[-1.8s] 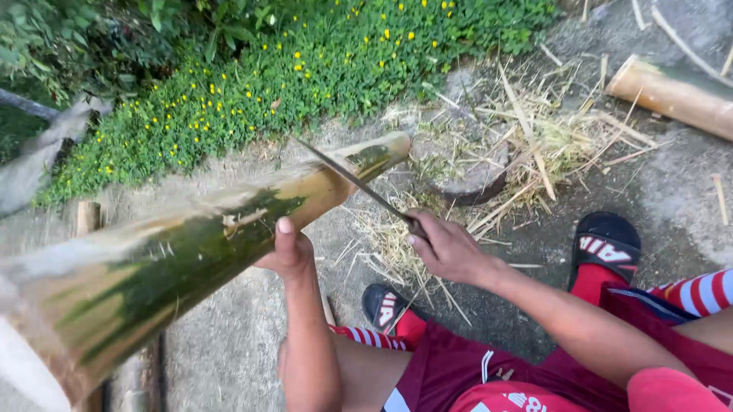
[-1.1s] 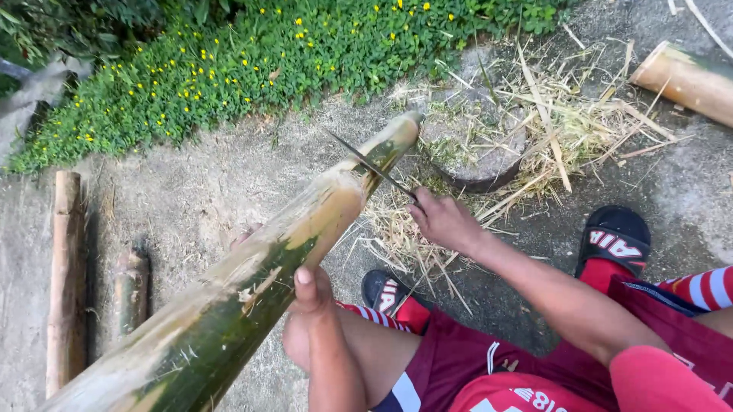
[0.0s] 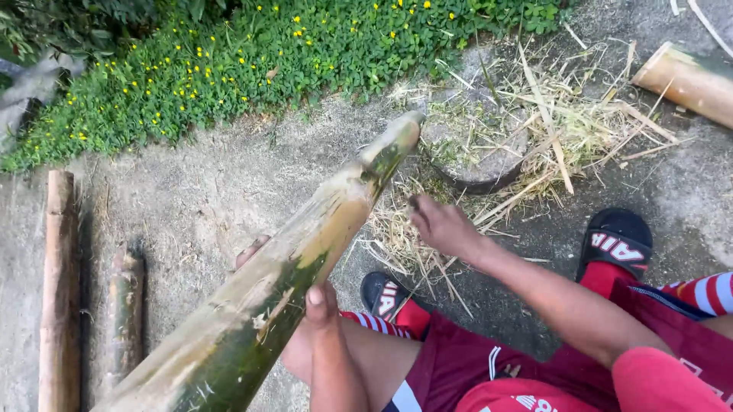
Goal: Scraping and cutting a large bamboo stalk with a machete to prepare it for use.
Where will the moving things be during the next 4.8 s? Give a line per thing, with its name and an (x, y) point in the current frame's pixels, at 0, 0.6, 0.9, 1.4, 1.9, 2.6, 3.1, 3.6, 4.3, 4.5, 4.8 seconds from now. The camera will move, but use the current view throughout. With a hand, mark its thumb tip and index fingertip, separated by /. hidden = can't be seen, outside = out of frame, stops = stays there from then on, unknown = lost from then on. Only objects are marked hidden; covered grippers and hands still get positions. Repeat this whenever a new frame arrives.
large green partly peeled bamboo stalk: (277, 284) (259, 293) (248, 289) (253, 298) (246, 291) (245, 303) (247, 290) (265, 291) (262, 299) (261, 298) (254, 310)
machete: (384, 185) (362, 195) (356, 192) (374, 182) (399, 173) (414, 168) (424, 152) (411, 162) (394, 189) (396, 188) (336, 154)
left hand: (261, 321)/(249, 247) (304, 287)/(234, 250) (292, 295)/(227, 258) (293, 289)/(223, 259) (293, 296)/(223, 263) (288, 288)/(222, 256) (292, 290)/(223, 258) (305, 314)/(222, 272) (312, 319)/(232, 271) (315, 318)/(234, 271) (316, 315)/(238, 271)
right hand: (411, 218)/(414, 213) (405, 230)/(409, 220) (407, 222)/(411, 215) (409, 215)/(415, 211) (413, 205)/(418, 198) (438, 202)/(443, 201) (440, 188)/(448, 188) (441, 200)/(442, 191) (415, 230)/(415, 215) (405, 222)/(407, 208) (381, 209)/(368, 182)

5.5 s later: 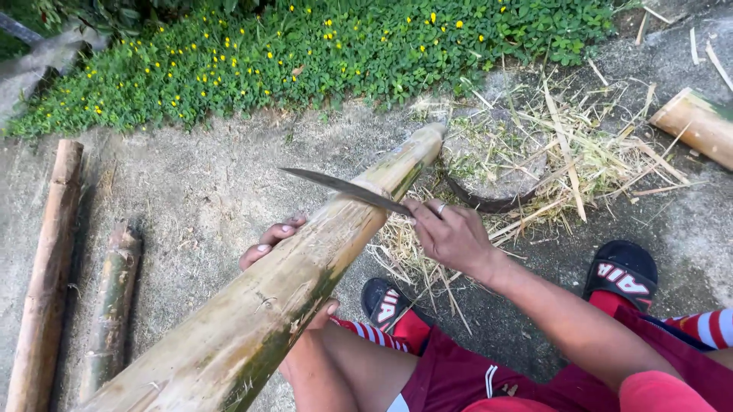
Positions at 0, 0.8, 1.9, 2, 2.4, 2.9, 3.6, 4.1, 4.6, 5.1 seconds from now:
large green partly peeled bamboo stalk: (281, 286) (279, 290) (271, 282) (277, 289) (271, 288) (277, 288) (248, 254) (247, 273) (240, 270) (238, 264)
machete: (361, 193) (414, 182) (396, 176) (413, 177) (406, 173) (403, 182) (409, 196) (398, 181) (368, 201) (366, 188)
left hand: (338, 303)/(265, 248) (337, 301)/(267, 246) (335, 301)/(264, 242) (336, 300)/(263, 244) (334, 297)/(263, 244) (335, 300)/(266, 245) (312, 250)/(256, 219) (287, 283)/(225, 246) (280, 283)/(244, 247) (286, 270)/(243, 246)
right hand: (416, 217)/(411, 197) (427, 203)/(429, 219) (427, 203)/(427, 218) (432, 200)/(432, 213) (423, 195)/(426, 210) (423, 204)/(427, 220) (443, 242)/(431, 210) (426, 222)/(429, 232) (419, 229)/(422, 228) (413, 232)/(417, 226)

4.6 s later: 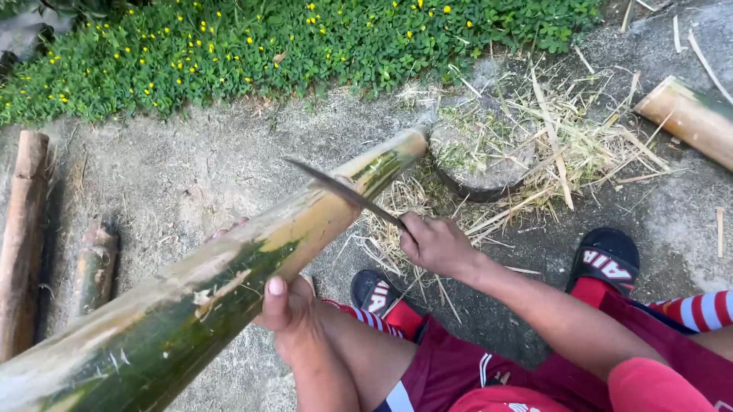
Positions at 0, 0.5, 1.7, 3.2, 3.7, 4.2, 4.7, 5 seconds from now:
large green partly peeled bamboo stalk: (223, 275) (221, 269) (230, 272) (260, 291) (258, 282) (250, 285) stops
machete: (355, 197) (352, 184) (404, 162) (378, 184) (387, 185) (370, 187) (364, 189) (390, 174)
left hand: (266, 286)/(227, 250) (273, 272)/(226, 249) (276, 274)/(231, 258) (291, 305)/(230, 259) (295, 304)/(231, 255) (310, 298)/(304, 302) (296, 289)/(231, 247) (293, 292)/(216, 257)
right hand: (407, 224)/(411, 222) (401, 227)/(406, 220) (434, 210)/(434, 210) (415, 214)/(418, 212) (424, 213)/(427, 217) (417, 207)/(422, 213) (416, 211)/(421, 220) (422, 206)/(424, 208)

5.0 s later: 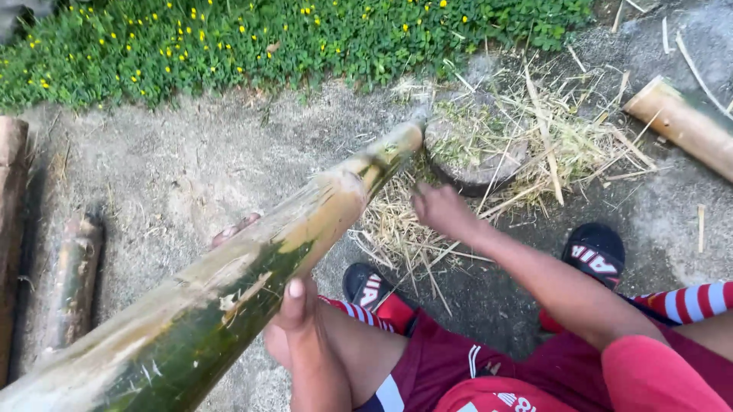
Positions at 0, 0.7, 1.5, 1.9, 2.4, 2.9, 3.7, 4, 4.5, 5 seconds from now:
large green partly peeled bamboo stalk: (243, 280) (233, 283) (228, 288) (234, 265) (232, 279) (230, 284) (222, 282) (219, 280) (210, 274) (212, 277)
machete: (384, 168) (393, 159) (375, 178) (380, 158) (404, 151) (379, 174) (410, 153) (405, 152) (395, 148) (419, 149)
left hand: (288, 288)/(205, 252) (255, 309)/(266, 277) (271, 296)/(269, 276) (255, 301)/(267, 264) (275, 313)/(259, 280) (269, 298)/(235, 259) (266, 288)/(199, 245) (266, 287)/(202, 244) (262, 283)/(208, 249) (263, 283)/(193, 251)
right hand: (415, 201)/(417, 203) (421, 191)/(423, 195) (415, 196)/(419, 200) (423, 182)/(427, 186) (431, 186)/(431, 186) (419, 191)/(418, 196) (433, 180)/(436, 184) (427, 182)/(429, 186) (430, 179)/(433, 183) (442, 182)/(445, 185)

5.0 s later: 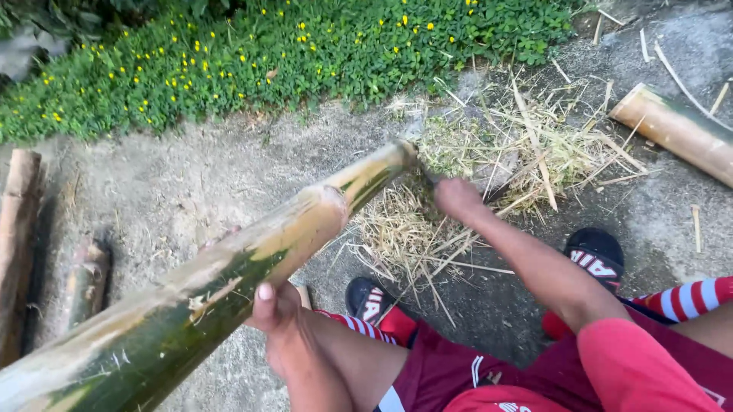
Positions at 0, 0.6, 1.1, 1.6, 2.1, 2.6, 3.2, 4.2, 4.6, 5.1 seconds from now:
large green partly peeled bamboo stalk: (215, 284) (212, 295) (208, 295) (201, 292) (206, 290) (210, 291) (214, 286) (221, 285) stops
machete: (415, 160) (384, 176) (377, 189) (395, 172) (380, 183) (346, 207) (346, 209) (384, 174) (391, 189) (415, 182)
left hand: (264, 288)/(198, 260) (253, 293)/(199, 260) (251, 290)/(208, 261) (249, 286)/(201, 264) (252, 283)/(206, 266) (265, 282)/(215, 266) (271, 280)/(223, 271) (273, 300)/(232, 276) (273, 313)/(230, 272) (262, 313)/(219, 270)
right hand: (438, 190)/(442, 194) (414, 208)/(411, 209) (418, 206)/(417, 203) (424, 202)/(424, 198) (422, 208)/(424, 209) (392, 240)/(394, 241) (389, 253)/(388, 251) (405, 222)/(406, 220) (410, 226)/(410, 227) (414, 211)/(415, 220)

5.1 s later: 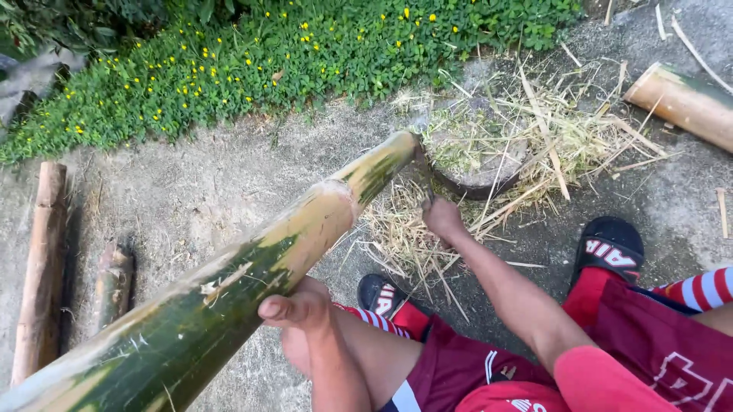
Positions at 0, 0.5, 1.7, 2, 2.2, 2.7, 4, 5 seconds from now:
large green partly peeled bamboo stalk: (233, 284) (251, 289) (255, 292) (259, 298) (256, 286) (260, 292) (259, 289) (253, 291)
machete: (424, 174) (397, 214) (372, 205) (411, 180) (379, 194) (363, 222) (342, 242) (353, 222)
left hand: (268, 311)/(228, 269) (278, 328)/(214, 263) (292, 307)/(250, 260) (284, 319)/(230, 259) (275, 305)/(244, 242) (292, 334)/(225, 266) (290, 325)/(240, 251) (286, 331)/(225, 264)
right hand: (423, 204)/(425, 212) (404, 236)/(403, 246) (406, 244)/(407, 248) (429, 214)/(433, 219) (416, 222)/(414, 227) (403, 258)/(407, 261) (401, 258)/(402, 253) (410, 257)/(410, 258)

